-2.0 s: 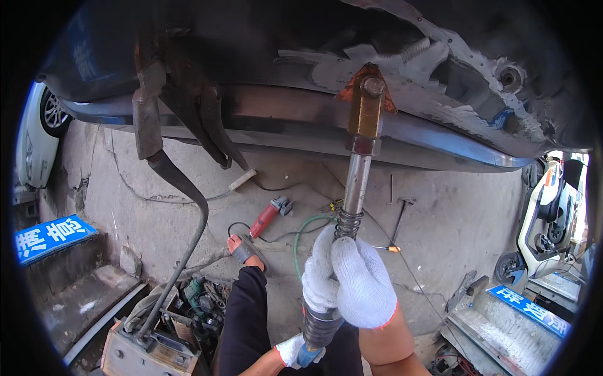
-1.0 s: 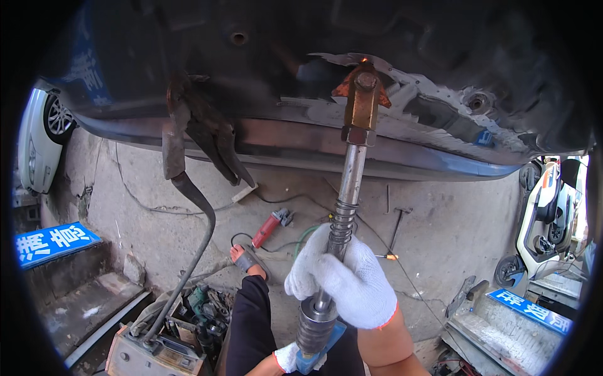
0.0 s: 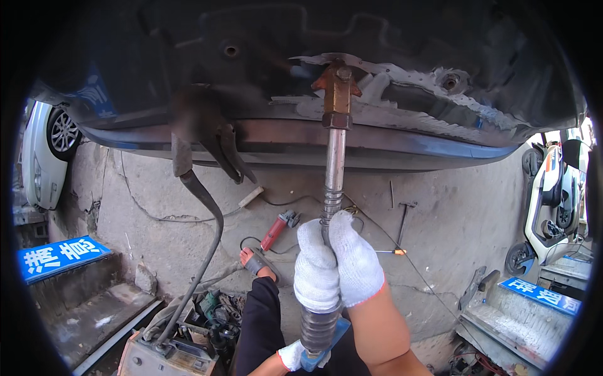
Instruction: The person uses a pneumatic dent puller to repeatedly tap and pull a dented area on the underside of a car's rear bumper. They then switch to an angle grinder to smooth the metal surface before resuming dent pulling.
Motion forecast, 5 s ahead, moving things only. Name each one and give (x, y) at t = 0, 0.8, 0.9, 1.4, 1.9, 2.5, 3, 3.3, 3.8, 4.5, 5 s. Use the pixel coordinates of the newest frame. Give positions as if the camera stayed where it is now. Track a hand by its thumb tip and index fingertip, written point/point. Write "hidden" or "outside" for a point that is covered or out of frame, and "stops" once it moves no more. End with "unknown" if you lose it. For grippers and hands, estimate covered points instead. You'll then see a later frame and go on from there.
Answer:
slide-hammer dent puller with brass tip and blue handle: (332, 207) (365, 254) (367, 251) (334, 228) (350, 229) (359, 213) (336, 211) (349, 205) (338, 206) (345, 225) (339, 215)
left hand: (318, 338)/(330, 340) (325, 322)/(333, 326) (325, 322)/(333, 327) (318, 326)/(325, 330) (320, 330)/(325, 335) (330, 330)/(333, 335) (325, 331)/(334, 337) (328, 332)/(339, 338) stops
right hand: (319, 213)/(311, 260) (335, 271)/(327, 274) (336, 268)/(326, 270) (301, 247)/(285, 244) (346, 244)/(328, 250) (374, 219)/(360, 241) (348, 229)/(331, 244) (351, 212)/(342, 243) (338, 213)/(332, 252) (347, 237)/(339, 265) (344, 228)/(336, 256)

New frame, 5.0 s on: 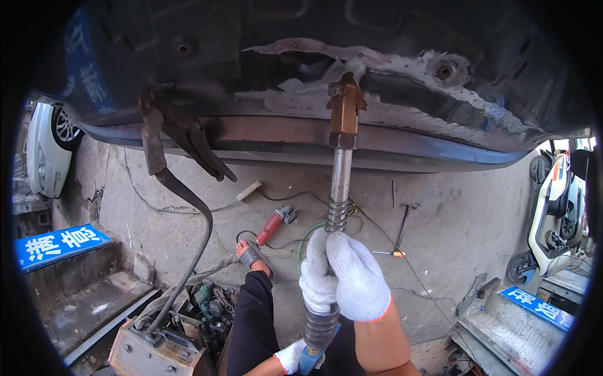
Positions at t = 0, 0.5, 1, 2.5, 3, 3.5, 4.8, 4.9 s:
slide-hammer dent puller with brass tip and blue handle: (337, 216) (355, 217) (355, 209) (370, 204) (363, 223) (369, 209) (390, 210) (388, 208)
left hand: (317, 339)/(328, 345) (315, 339)/(325, 344) (319, 337)/(328, 340) (334, 335)/(345, 344) (332, 340)/(343, 350) (331, 339)/(339, 343) stops
right hand: (329, 236)/(318, 267) (363, 236)/(346, 255) (381, 236)/(363, 250) (343, 247)/(346, 262) (334, 298)/(334, 296) (410, 201)/(402, 265) (426, 200)/(404, 262) (425, 198)/(404, 260)

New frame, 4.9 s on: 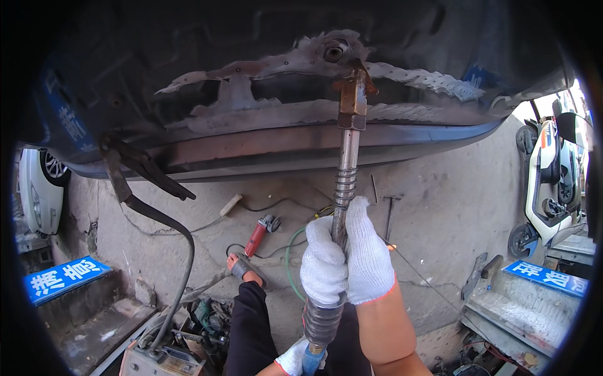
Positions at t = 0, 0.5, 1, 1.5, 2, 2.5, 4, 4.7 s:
slide-hammer dent puller with brass tip and blue handle: (343, 205) (340, 204) (336, 206) (336, 219) (328, 206) (331, 211) (349, 214) (414, 268)
left hand: (315, 339)/(324, 344) (317, 340)/(325, 345) (317, 340)/(326, 346) (323, 340)/(335, 349) (310, 337)/(324, 346) (312, 335)/(324, 343) (329, 338)/(341, 347) (324, 338)/(321, 330)
right hand: (354, 191)/(338, 259) (353, 193)/(338, 259) (344, 215)/(327, 268) (292, 296)/(304, 299) (347, 200)/(338, 263) (325, 237)/(314, 258) (322, 290)/(321, 293) (422, 288)/(386, 316)

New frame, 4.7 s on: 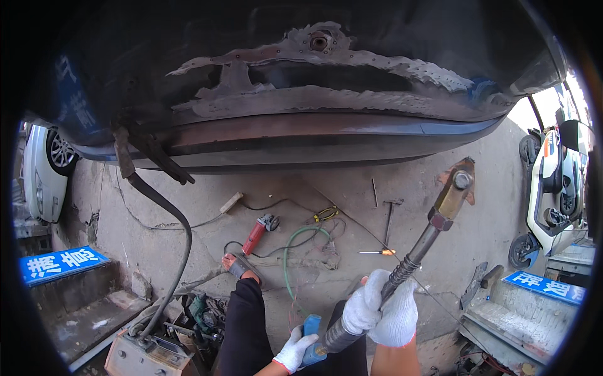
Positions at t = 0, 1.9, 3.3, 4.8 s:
slide-hammer dent puller with brass tip and blue handle: (409, 265) (353, 201) (333, 201) (317, 191)
left hand: (315, 336)/(313, 328) (336, 330)/(345, 338) (321, 331)/(325, 333) (313, 332)/(319, 336)
right hand: (411, 276)/(374, 305) (312, 263)/(320, 267) (313, 198)/(301, 235) (317, 172)/(309, 232)

